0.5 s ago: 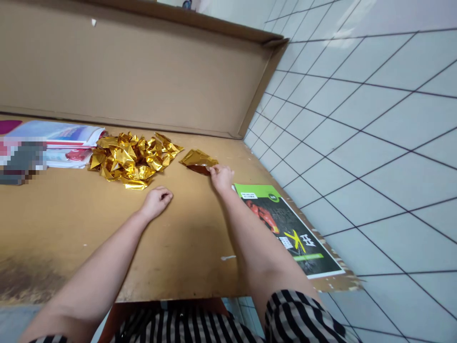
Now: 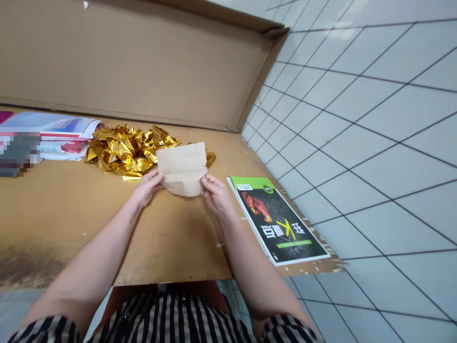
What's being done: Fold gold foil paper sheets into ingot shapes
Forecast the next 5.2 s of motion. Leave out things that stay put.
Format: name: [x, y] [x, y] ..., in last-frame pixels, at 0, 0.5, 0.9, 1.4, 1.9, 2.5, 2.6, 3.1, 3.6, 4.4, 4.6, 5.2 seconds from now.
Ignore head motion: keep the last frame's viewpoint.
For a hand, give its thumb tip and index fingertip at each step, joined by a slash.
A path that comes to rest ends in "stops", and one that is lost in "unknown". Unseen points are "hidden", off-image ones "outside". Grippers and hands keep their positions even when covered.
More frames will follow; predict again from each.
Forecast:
gold foil paper sheet with pale backing: [183, 169] [181, 183] [182, 188] [186, 195] [184, 184] [186, 192] [186, 192] [181, 190] stops
left hand: [165, 173]/[167, 172] [171, 182]/[170, 177] [168, 185]/[166, 180] [172, 192]/[169, 181] [167, 180]/[166, 180] [180, 198]/[178, 197] [183, 202]/[183, 193] [180, 211]/[183, 191] [182, 211]/[180, 191] [173, 204]/[168, 184] [175, 202]/[170, 180] [181, 208]/[179, 192]
right hand: [199, 178]/[202, 185] [194, 184]/[195, 186] [197, 185]/[196, 184] [198, 184]/[194, 183] [200, 187]/[197, 187] [200, 202]/[191, 200] [198, 201]/[191, 201] [171, 205]/[171, 188] [177, 200]/[180, 188] [182, 200]/[186, 187] stops

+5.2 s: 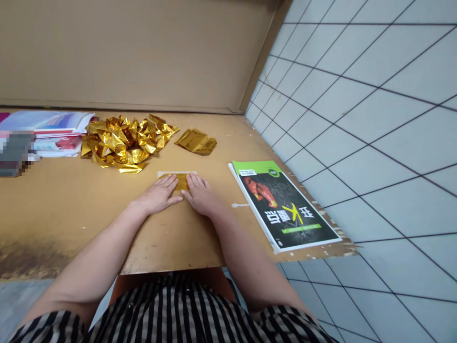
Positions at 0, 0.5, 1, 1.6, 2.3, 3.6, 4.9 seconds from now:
left hand: [181, 197]/[179, 181] [167, 184]/[171, 183] [163, 183]/[168, 183] [163, 183]/[169, 180] [164, 184]/[168, 168] [158, 188]/[167, 190] [179, 195]/[180, 197]
right hand: [179, 188]/[183, 175] [183, 186]/[183, 176] [190, 185]/[182, 178] [194, 181]/[192, 170] [196, 184]/[190, 171] [186, 197]/[177, 192] [182, 185]/[178, 188]

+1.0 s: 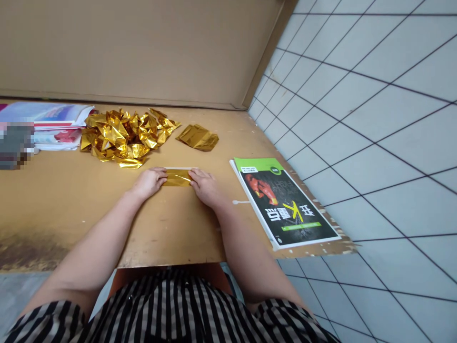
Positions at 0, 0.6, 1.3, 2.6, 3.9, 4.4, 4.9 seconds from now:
left hand: [164, 179]/[169, 179] [164, 178]/[170, 175] [165, 180]/[169, 164] [159, 184]/[168, 185] [180, 191]/[181, 193] [175, 182]/[175, 182] [173, 182]/[171, 182]
right hand: [191, 181]/[183, 174] [195, 178]/[193, 166] [197, 180]/[191, 167] [187, 193]/[178, 188] [183, 181]/[179, 184] [181, 182]/[180, 184] [185, 180]/[185, 182]

